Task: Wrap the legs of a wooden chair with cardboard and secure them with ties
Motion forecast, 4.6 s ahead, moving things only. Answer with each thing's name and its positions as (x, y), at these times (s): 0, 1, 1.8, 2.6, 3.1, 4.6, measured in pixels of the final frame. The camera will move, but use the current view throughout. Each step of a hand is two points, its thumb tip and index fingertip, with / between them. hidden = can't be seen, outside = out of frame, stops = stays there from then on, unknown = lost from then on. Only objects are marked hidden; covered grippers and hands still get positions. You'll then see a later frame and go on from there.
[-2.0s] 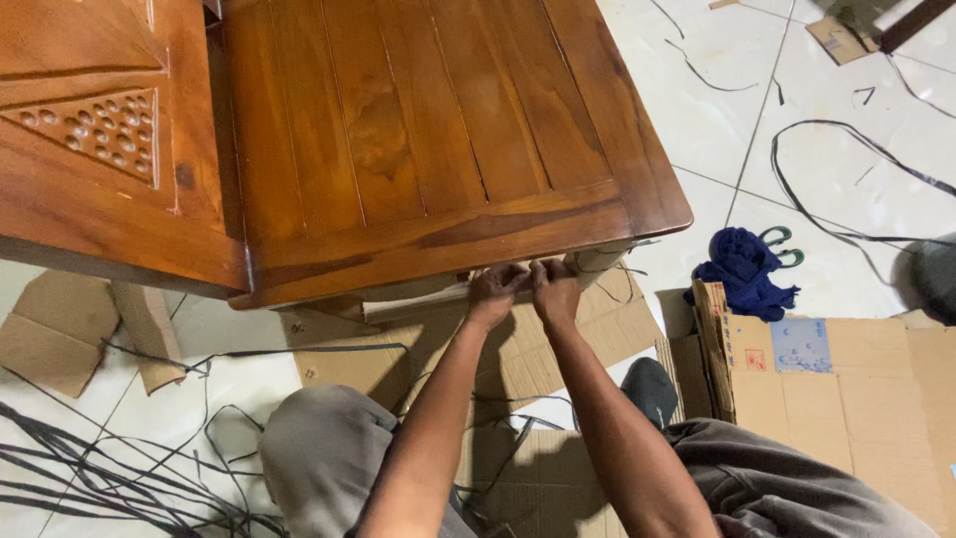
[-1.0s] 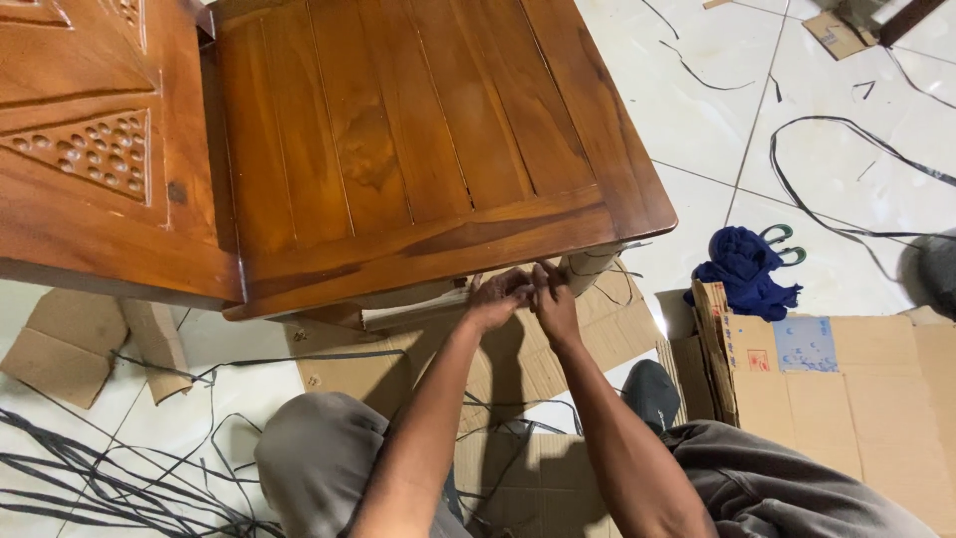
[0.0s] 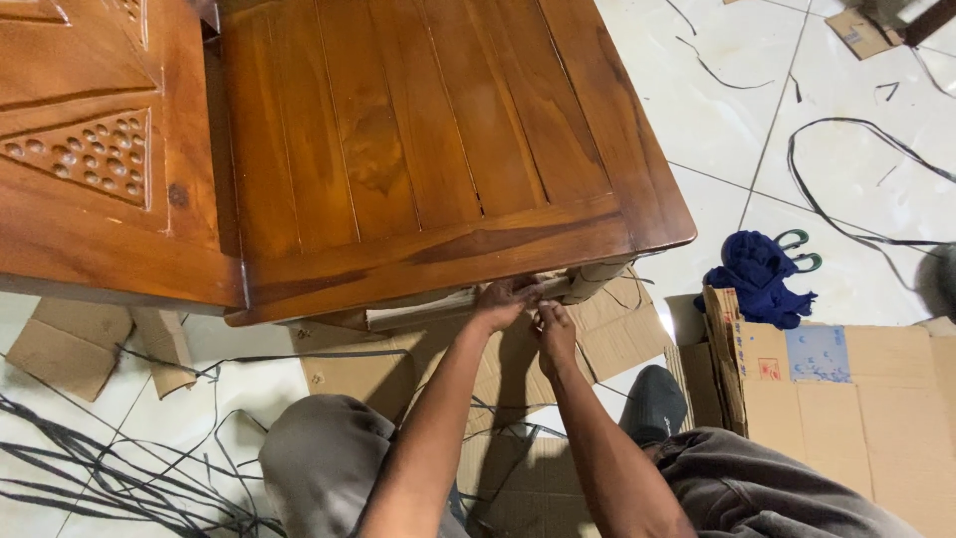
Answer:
left hand: (541, 290)/(541, 281) (535, 269)/(529, 267) (543, 294)/(541, 290) (537, 295)/(540, 289) (539, 288)/(539, 281) (531, 291)/(539, 283)

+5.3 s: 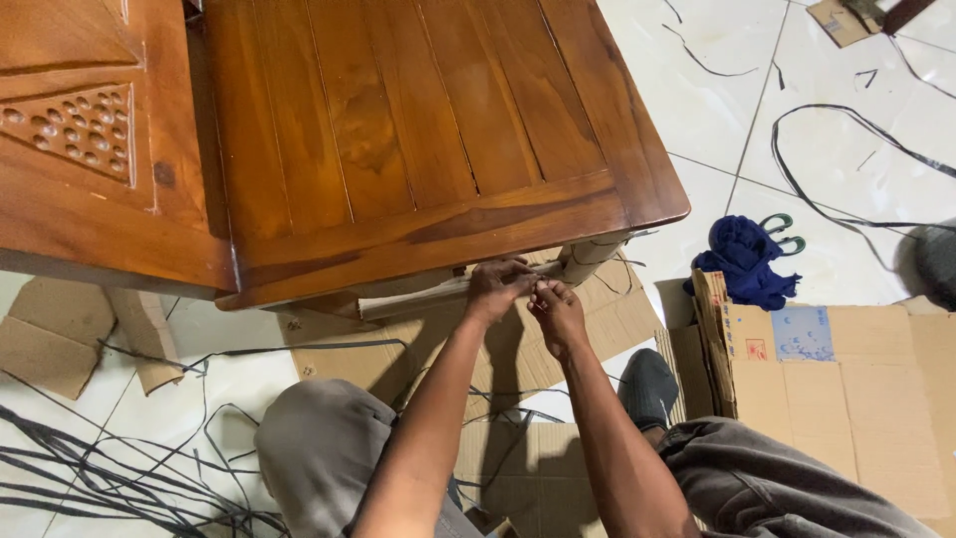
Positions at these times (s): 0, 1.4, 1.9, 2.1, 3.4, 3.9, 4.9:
left hand: (536, 279)/(534, 274) (502, 263)/(495, 275) (506, 263)/(500, 273) (509, 262)/(503, 272) (525, 285)/(533, 272) stops

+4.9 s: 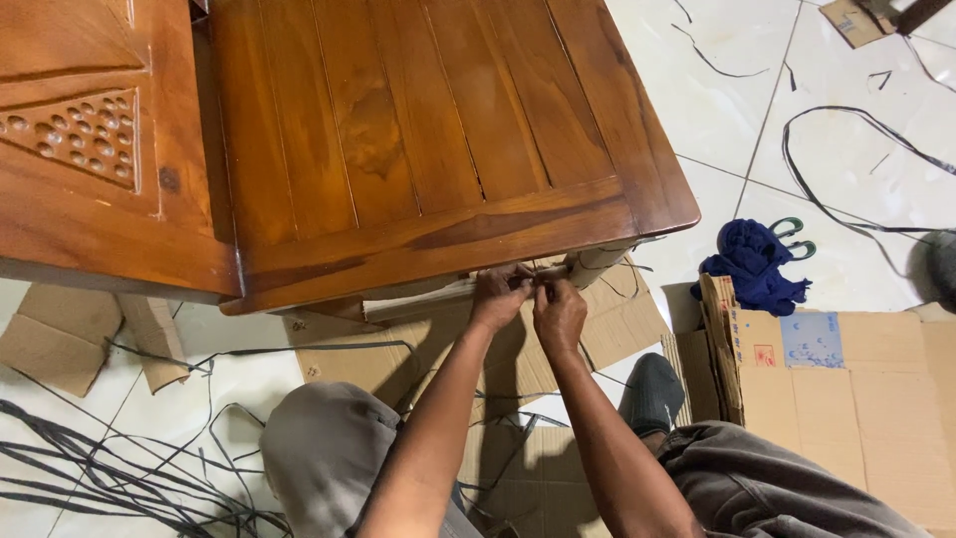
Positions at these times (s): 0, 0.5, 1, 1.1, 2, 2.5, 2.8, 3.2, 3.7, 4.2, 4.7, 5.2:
black plastic tie: hidden hidden hidden hidden hidden hidden hidden hidden hidden hidden (576, 336) (541, 381)
left hand: (527, 286)/(535, 278) (527, 284)/(534, 277) (527, 282)/(529, 275) (529, 282)/(532, 276) (527, 283)/(533, 277) (528, 278)/(533, 273) (525, 277)/(531, 273) (525, 276)/(519, 274) (526, 275)/(528, 271) (529, 277)/(528, 272) (531, 270)/(523, 253) (519, 328)/(519, 306)
right hand: (542, 287)/(545, 289) (537, 289)/(539, 291) (541, 284)/(540, 294) (542, 285)/(538, 289) (539, 285)/(539, 291) (540, 291)/(540, 291) (542, 296)/(540, 299) (547, 296)/(544, 301) (550, 298)/(545, 304) (572, 293)/(571, 295) (576, 339)/(574, 343) (546, 381)/(548, 380)

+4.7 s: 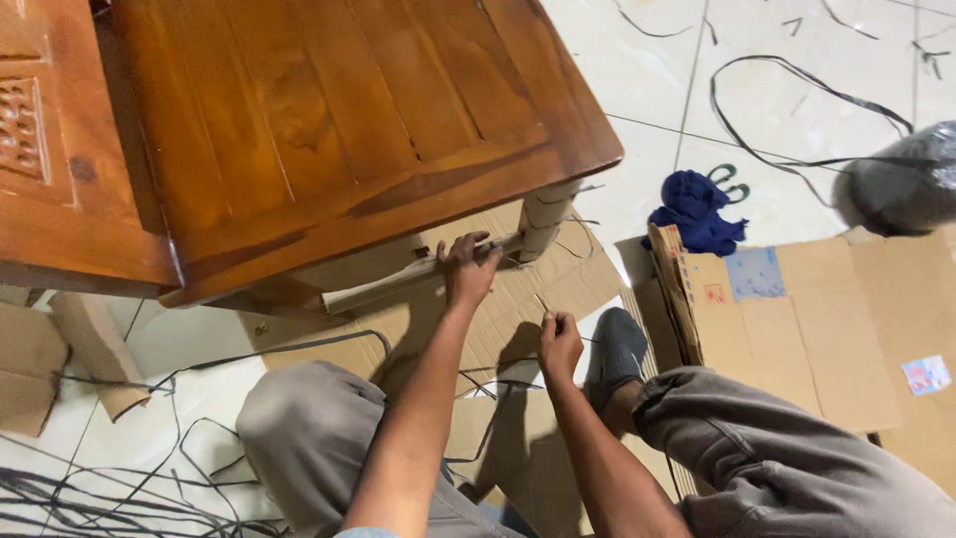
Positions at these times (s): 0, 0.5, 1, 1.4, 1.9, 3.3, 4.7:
black plastic tie: (550, 314) (521, 363) (487, 378) (437, 400) (364, 450) (329, 498) (310, 451)
left hand: (499, 253)/(489, 237) (493, 310)/(491, 288) (468, 376)/(470, 367) (425, 419)/(426, 410) (356, 474)/(356, 458) outside outside
right hand: (550, 316)/(549, 321) (526, 362)/(528, 361) (498, 380)/(501, 375) (450, 403)/(452, 394) (377, 445)/(381, 436) (326, 501)/(336, 491) (328, 458)/(331, 446)

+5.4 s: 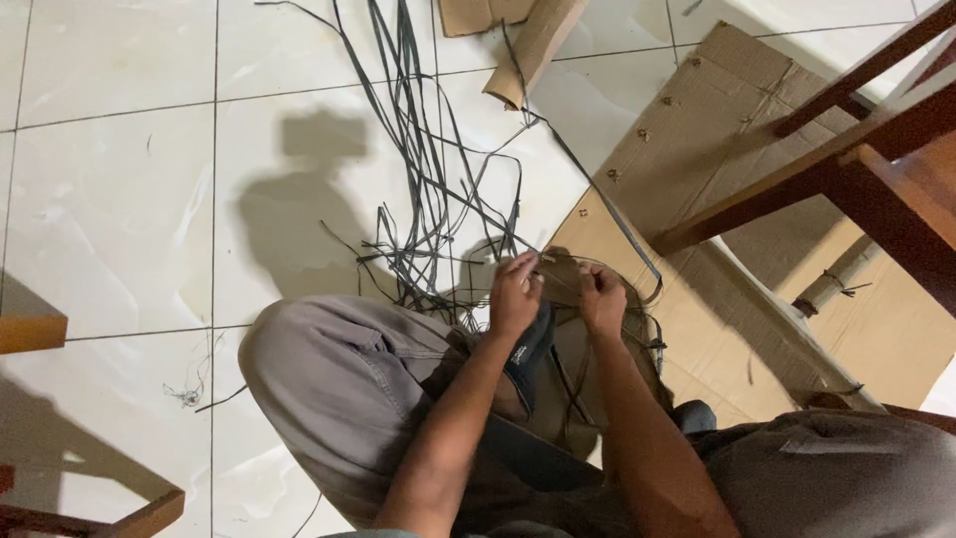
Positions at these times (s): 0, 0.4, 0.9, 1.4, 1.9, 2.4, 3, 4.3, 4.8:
black plastic tie: (568, 257) (587, 288) (595, 302) (706, 319) (739, 365) (759, 398) (747, 382) (776, 340) (758, 330)
left hand: (538, 280)/(536, 261) (573, 315)/(584, 309) (550, 299)/(559, 294) (648, 301)/(652, 292) (750, 357)/(746, 358) (752, 393)/(747, 397) (833, 310)/(839, 308) (824, 307)/(825, 304) (799, 303)/(769, 281)
right hand: (582, 270)/(582, 271) (603, 274)/(596, 264) (654, 277)/(649, 278) (707, 321)/(705, 322) (738, 373)/(732, 376) (792, 383)/(784, 383) (755, 374)/(754, 373) (785, 324)/(790, 323) (765, 320)/(771, 314)

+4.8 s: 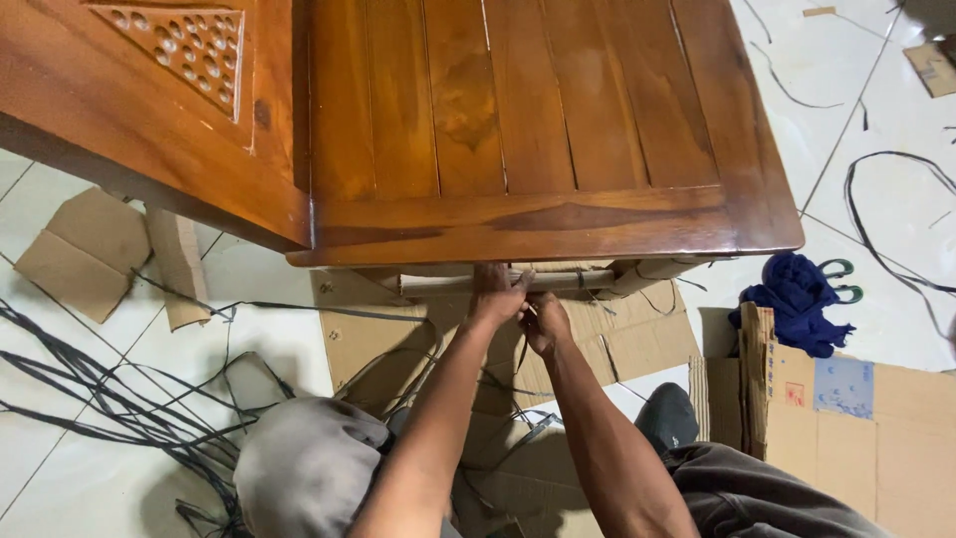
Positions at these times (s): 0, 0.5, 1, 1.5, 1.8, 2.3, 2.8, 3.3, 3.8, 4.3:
black plastic tie: (527, 309) (523, 311) (527, 308) (532, 295) (528, 279) (532, 281) (534, 287) (527, 300) (528, 296) (526, 290)
left hand: (526, 272)/(506, 263) (519, 278)/(515, 263) (528, 278)/(526, 278) (531, 276)/(519, 282) (530, 277)/(518, 285) (534, 278)/(523, 281) (529, 270)/(530, 275) (528, 281)/(525, 291) (519, 276)/(520, 268) (529, 260)/(520, 275)
right hand: (525, 297)/(527, 287) (522, 299)/(523, 289) (527, 302)/(527, 300) (535, 297)/(536, 306) (536, 265)/(535, 271) (540, 251)/(535, 262) (557, 297)/(551, 300) (537, 309)/(539, 304) (524, 301)/(529, 297) (527, 306)/(526, 308)

